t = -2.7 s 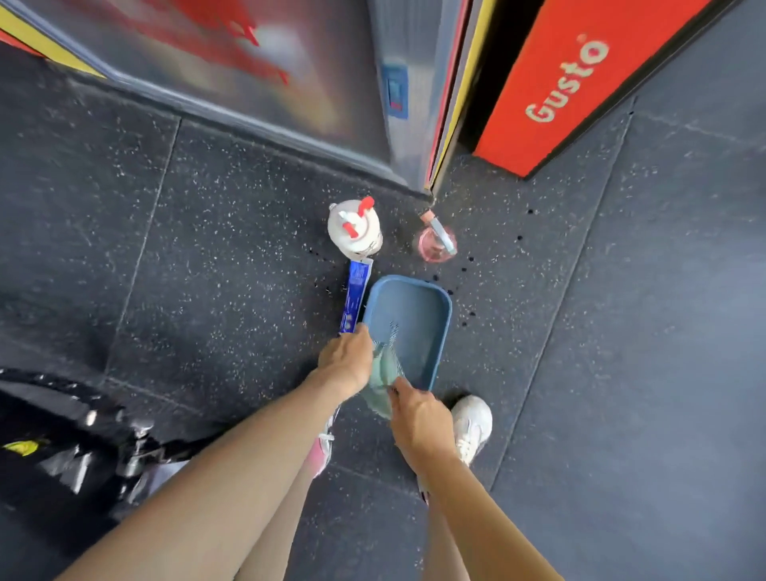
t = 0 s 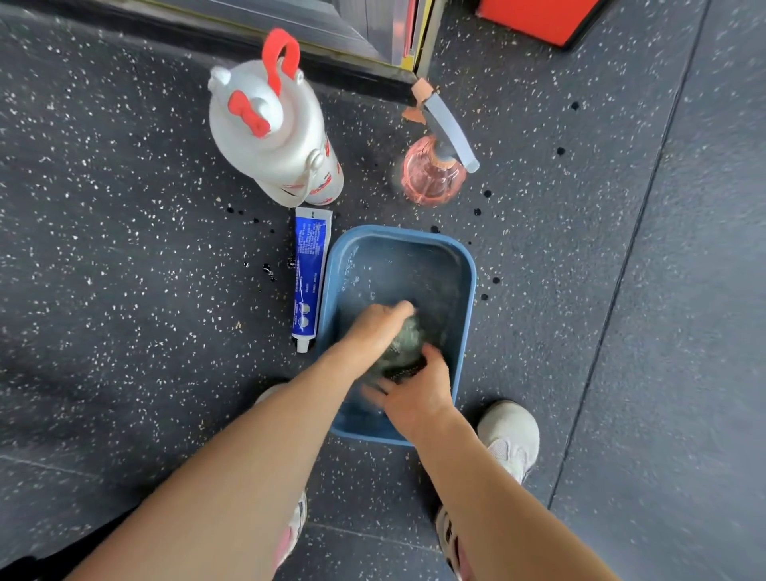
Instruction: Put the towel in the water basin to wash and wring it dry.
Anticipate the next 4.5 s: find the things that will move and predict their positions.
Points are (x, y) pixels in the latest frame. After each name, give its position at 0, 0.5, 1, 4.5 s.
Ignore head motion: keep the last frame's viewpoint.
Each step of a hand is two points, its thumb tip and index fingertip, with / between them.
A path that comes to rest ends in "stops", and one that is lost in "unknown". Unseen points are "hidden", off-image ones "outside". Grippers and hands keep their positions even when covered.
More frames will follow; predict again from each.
left hand: (415, 307)/(410, 330) (427, 318)/(418, 342) (405, 272)/(390, 280) (413, 270)/(393, 252)

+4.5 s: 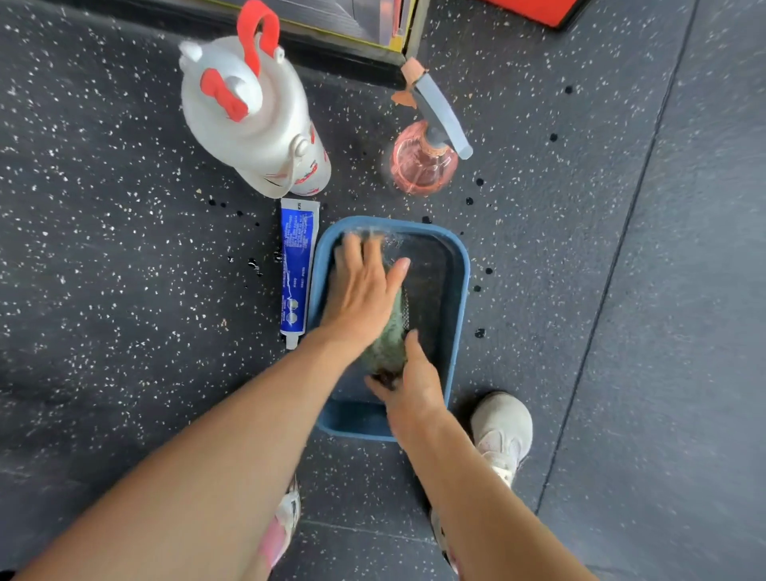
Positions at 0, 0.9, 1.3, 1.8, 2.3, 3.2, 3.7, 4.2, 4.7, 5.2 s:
green towel: (389, 338) (384, 319) (388, 344) (385, 321) (377, 345) (413, 374) hidden hidden hidden hidden
left hand: (405, 262)/(384, 245) (363, 286)/(381, 236) (381, 385)/(402, 281) (413, 357)/(399, 308) (383, 315)/(373, 313) (367, 354)/(447, 293) (370, 334)/(380, 340) (378, 359)/(371, 349) (393, 343)/(408, 277) (391, 346)/(390, 334)
right hand: (402, 331)/(379, 338) (376, 343)/(381, 343) (409, 370)/(395, 345) (426, 364)/(405, 369) (396, 316)/(348, 322) (377, 382)/(370, 353) (392, 347)/(402, 350) (397, 335)/(398, 308) (400, 356)/(401, 363) (407, 399)/(419, 380)

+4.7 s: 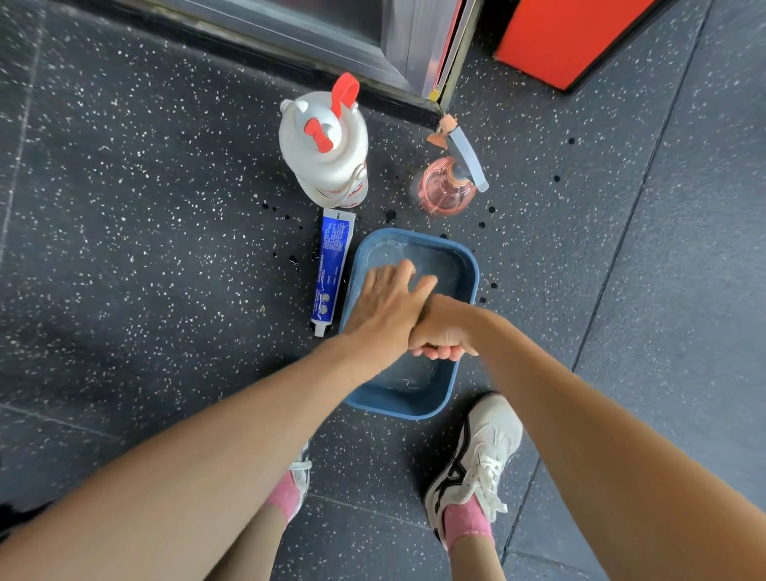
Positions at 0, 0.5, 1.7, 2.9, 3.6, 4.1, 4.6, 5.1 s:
green towel: hidden hidden (420, 323) hidden hidden (420, 342) (408, 317) hidden
left hand: (410, 334)/(428, 281) (410, 334)/(411, 324) (406, 334)/(407, 314) (409, 369)/(412, 350) (432, 384)/(409, 354) (434, 331)/(433, 338) (315, 315)/(373, 242) unknown
right hand: (415, 345)/(417, 350) (421, 377)/(432, 360) (437, 320)/(436, 315) (412, 357)/(395, 290) (425, 304)/(398, 283) (428, 344)/(424, 274) (445, 288)/(419, 303) unknown

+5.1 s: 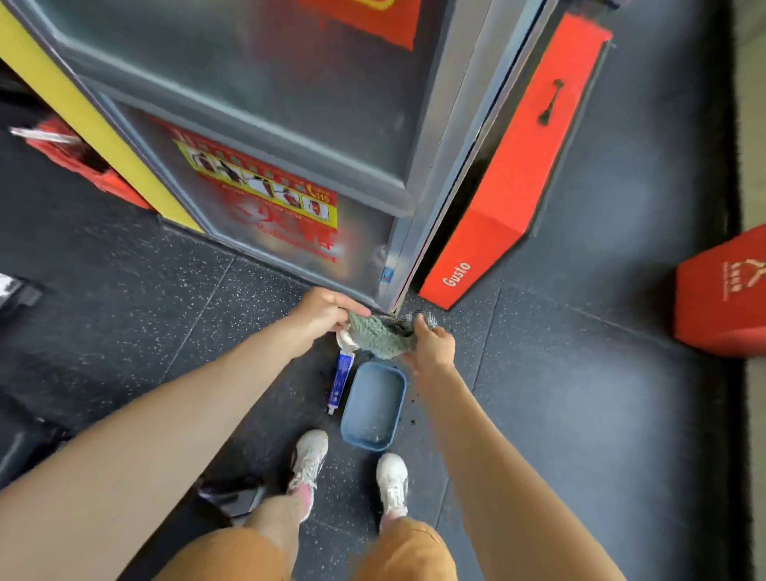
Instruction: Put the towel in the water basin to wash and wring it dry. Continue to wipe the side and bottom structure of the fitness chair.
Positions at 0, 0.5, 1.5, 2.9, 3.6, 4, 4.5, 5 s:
green towel: (383, 335) (376, 267) outside outside outside outside outside outside
left hand: (340, 325)/(368, 320) (381, 231)/(362, 220) outside unknown
right hand: (414, 315)/(414, 334) (423, 215)/(406, 231) outside outside outside outside outside outside

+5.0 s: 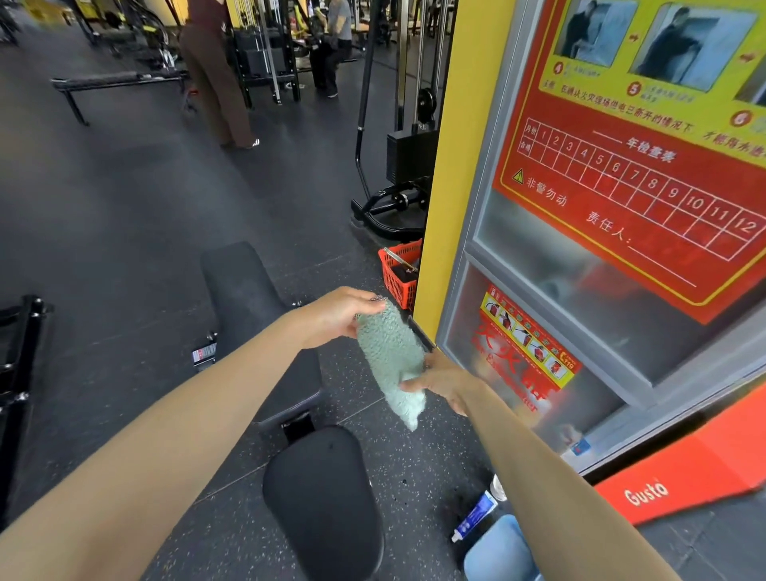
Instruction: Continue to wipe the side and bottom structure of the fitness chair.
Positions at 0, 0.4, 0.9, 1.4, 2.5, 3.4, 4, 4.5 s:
green towel: (393, 356) (366, 346) (363, 363) (361, 367) (367, 383) (395, 375) (391, 273) (359, 251)
left hand: (385, 307)/(391, 310) (350, 286)/(363, 291) (322, 290)/(325, 296) (321, 311)/(317, 303) (305, 344)/(315, 311) (389, 361)/(397, 342) (389, 251)/(388, 255) (354, 240)/(352, 237)
right hand: (392, 388)/(408, 358) (367, 389)/(375, 366) (385, 379)/(397, 374) (401, 388)/(416, 380) (421, 354)/(418, 387) (392, 354)/(382, 347) (394, 255)/(404, 269) (367, 247)/(373, 249)

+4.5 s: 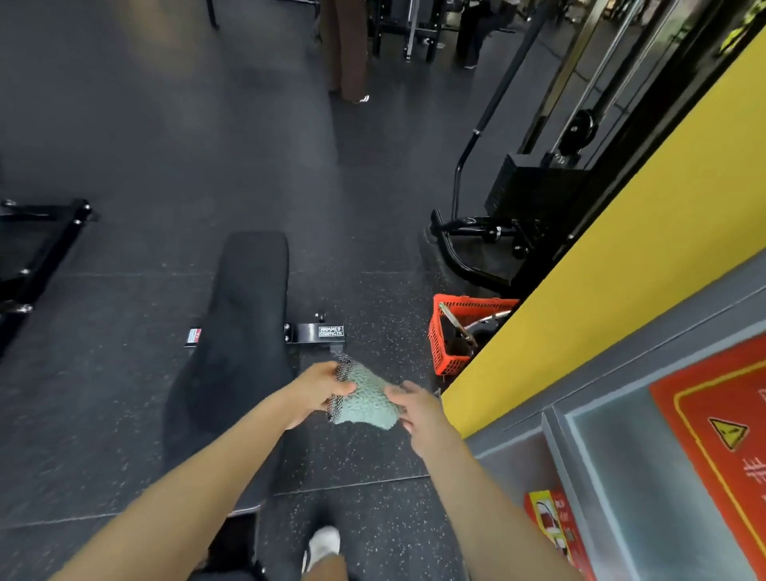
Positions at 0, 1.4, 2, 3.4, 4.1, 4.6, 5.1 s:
green towel: (363, 398) (222, 245) (259, 307) (286, 455) (282, 473) (283, 473) (265, 516)
left hand: (359, 386)/(359, 377) (217, 242)/(204, 252) (250, 302)/(246, 305) (290, 450)/(285, 459) (290, 464)/(281, 478) (291, 466)/(280, 480) (274, 508)/(259, 520)
right hand: (380, 393)/(393, 385) (216, 229)/(216, 239) (238, 302)/(245, 315) (277, 453)/(256, 481) (276, 449)/(247, 502) stops

